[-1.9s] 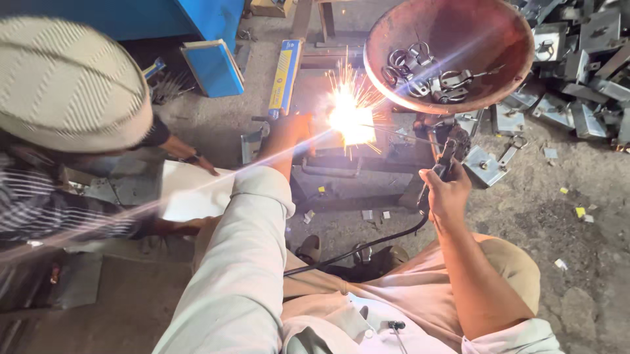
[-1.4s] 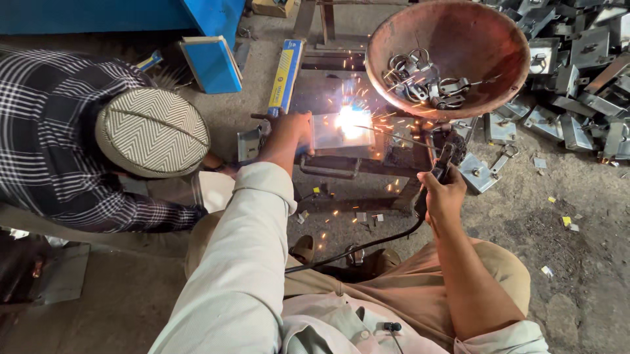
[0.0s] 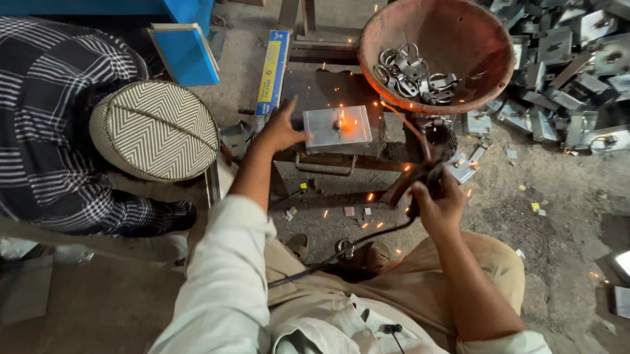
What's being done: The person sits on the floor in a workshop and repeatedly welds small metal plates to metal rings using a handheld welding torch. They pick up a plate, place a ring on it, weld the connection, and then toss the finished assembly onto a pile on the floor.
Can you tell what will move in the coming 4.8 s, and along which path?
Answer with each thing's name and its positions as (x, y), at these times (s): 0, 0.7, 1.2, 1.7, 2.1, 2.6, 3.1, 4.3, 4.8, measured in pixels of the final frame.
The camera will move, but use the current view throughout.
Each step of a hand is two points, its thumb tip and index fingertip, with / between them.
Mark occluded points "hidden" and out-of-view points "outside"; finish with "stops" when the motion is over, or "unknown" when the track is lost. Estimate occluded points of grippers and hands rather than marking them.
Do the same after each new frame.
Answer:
welding electrode holder with black cable: (429, 180) (303, 205) (298, 201) (298, 199) (299, 195) (298, 194) (536, 221) (497, 341) hidden
welded rectangular metal plate: (337, 127) (337, 127) (337, 127) (337, 127) (337, 127) (337, 127) (337, 127) outside hidden
left hand: (309, 137)/(292, 96) (245, 97)/(250, 88) (266, 96)/(274, 86) (275, 98)/(280, 90) (273, 98)/(277, 89) (266, 100)/(272, 89) (304, 135)/(284, 100) outside (335, 180)/(337, 165)
right hand: (413, 182)/(425, 170) (298, 218)/(302, 190) (293, 214)/(296, 185) (291, 213)/(296, 184) (294, 210)/(300, 181) (299, 207)/(303, 178) (581, 211)/(544, 201) (512, 316)/(510, 338) (581, 323)/(568, 333)

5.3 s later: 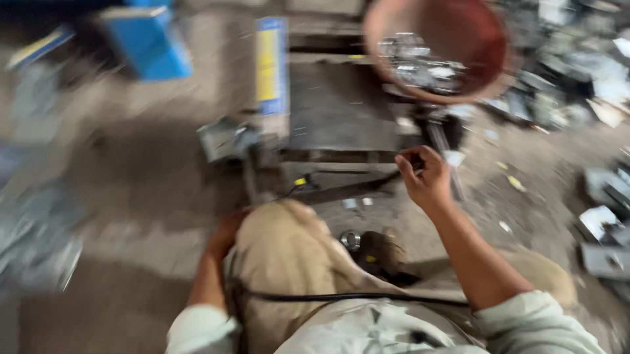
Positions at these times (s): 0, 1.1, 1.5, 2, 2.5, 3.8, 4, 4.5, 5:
slotted tray-shaped metal plate: (219, 141) (220, 135) (186, 129) (362, 138) (381, 143) (349, 154) stops
metal ring with hasp: hidden hidden hidden hidden hidden hidden (444, 76) (338, 124) (340, 135)
left hand: (256, 221)/(256, 216) (243, 171)/(240, 167) (190, 143)/(186, 138) (338, 167)/(339, 159) (373, 167)/(366, 160) (461, 92)/(446, 79) (441, 71)/(435, 66) (329, 96)/(331, 99) (335, 118)/(333, 114)
right hand: (401, 158)/(406, 155) (325, 180)/(332, 148) (315, 178)/(323, 142) (399, 164)/(424, 133) (402, 172)/(405, 150) (400, 178)/(399, 160) (400, 173)/(399, 156) (431, 155)/(441, 144) (436, 170)/(442, 153)

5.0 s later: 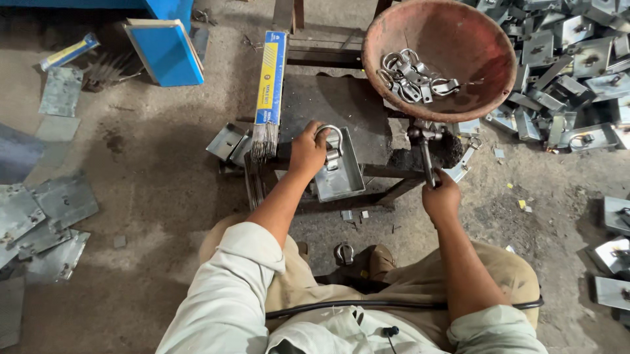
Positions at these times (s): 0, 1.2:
metal-handled hammer: (426, 157) (444, 153)
right hand: (429, 185)/(435, 168) (425, 204)/(433, 200)

